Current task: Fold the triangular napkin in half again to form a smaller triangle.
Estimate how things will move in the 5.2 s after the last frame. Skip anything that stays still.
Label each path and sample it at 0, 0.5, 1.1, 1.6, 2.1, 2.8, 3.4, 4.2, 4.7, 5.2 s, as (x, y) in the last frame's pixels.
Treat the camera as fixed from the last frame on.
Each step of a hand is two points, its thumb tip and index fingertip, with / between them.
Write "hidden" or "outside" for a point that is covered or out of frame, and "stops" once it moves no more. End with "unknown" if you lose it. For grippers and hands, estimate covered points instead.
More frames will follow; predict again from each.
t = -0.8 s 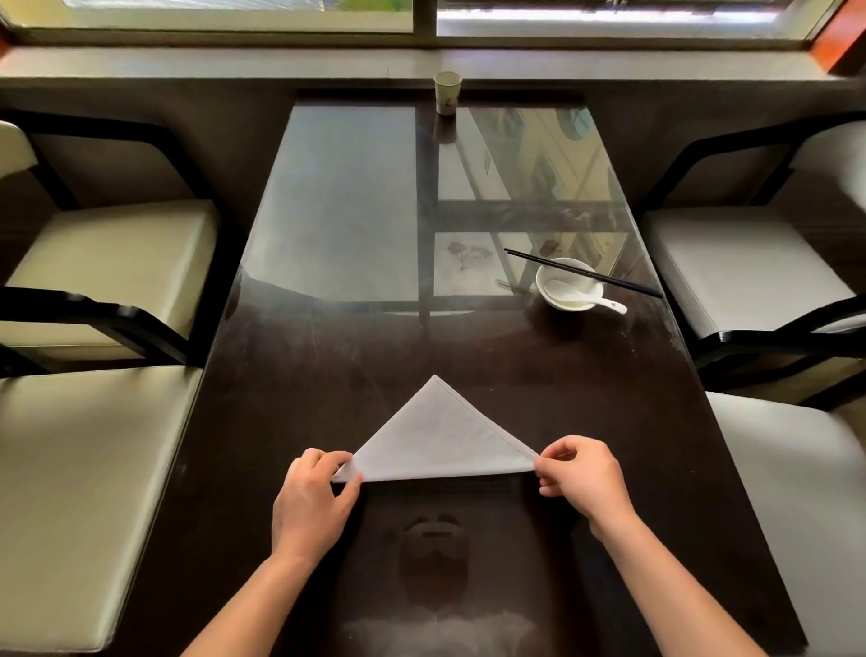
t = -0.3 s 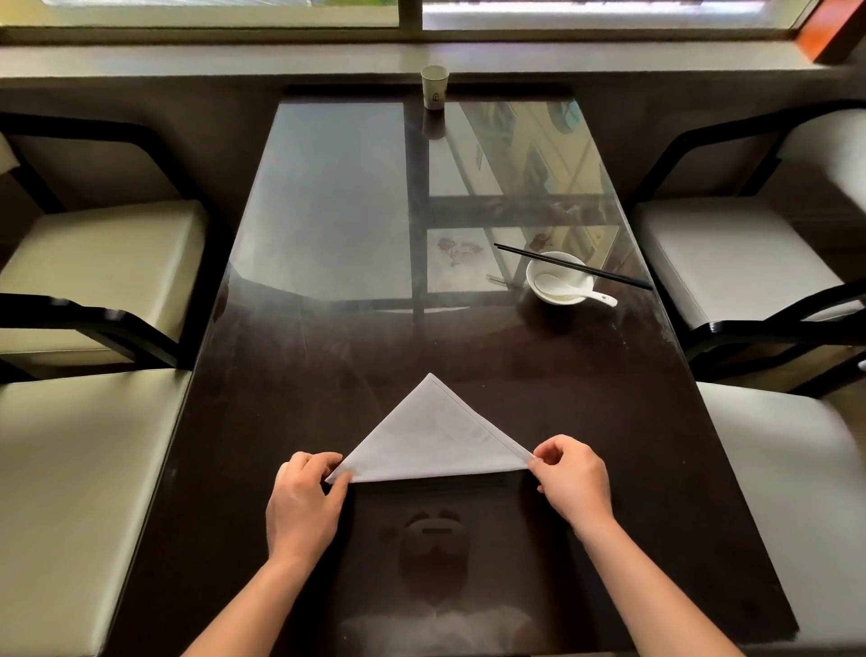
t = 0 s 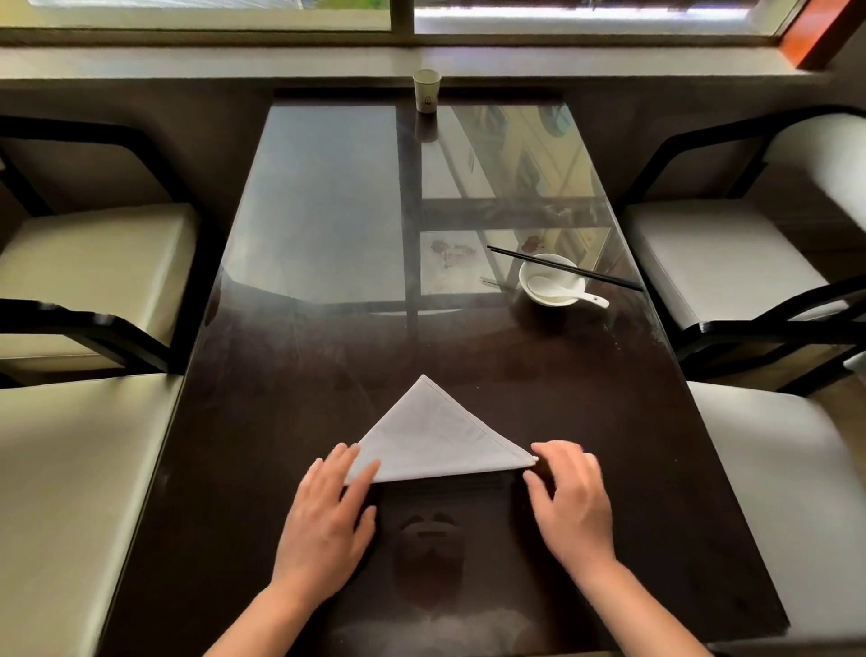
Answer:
left hand: (367, 507)/(368, 463) (392, 532)/(380, 473) (393, 530)/(380, 471) (454, 464)/(429, 411) (384, 447)/(355, 402) (385, 445)/(356, 411) (385, 443)/(356, 400) (452, 446)/(406, 394) (323, 453)/(268, 427) (326, 454)/(277, 426)
right hand: (531, 478)/(535, 450) (392, 547)/(405, 467) (486, 500)/(518, 441) (487, 509)/(517, 450) (486, 507)/(518, 448) (386, 427)/(413, 368) (460, 473)/(499, 419) (455, 495)/(498, 415) (454, 493)/(496, 415) (334, 512)/(346, 427)

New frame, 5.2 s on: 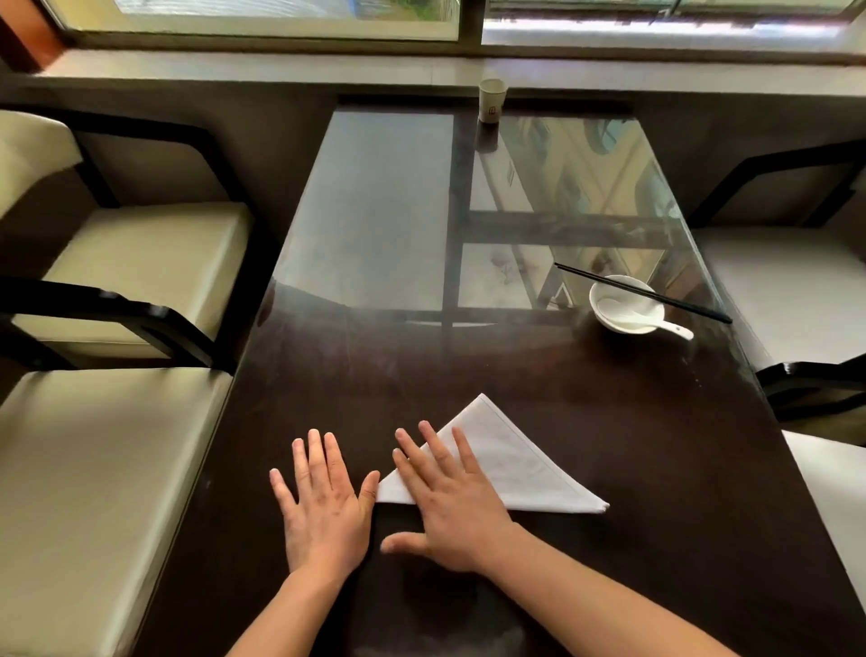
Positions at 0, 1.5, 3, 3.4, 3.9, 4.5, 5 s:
white triangular folded napkin: (486, 465) (486, 465) (490, 465) (546, 452) (630, 416) (635, 395) (633, 388)
left hand: (374, 474)/(324, 438) (377, 468)/(341, 441) (389, 472)/(398, 471) (453, 452)/(451, 442) (540, 406)/(538, 396) (553, 391)/(552, 382) (553, 391)/(551, 382)
right hand: (382, 541)/(397, 447) (584, 533)/(612, 480) (584, 486)/(588, 497) (649, 479)/(650, 486) (726, 450)/(730, 458) (728, 421)/(729, 427) (728, 412)/(729, 418)

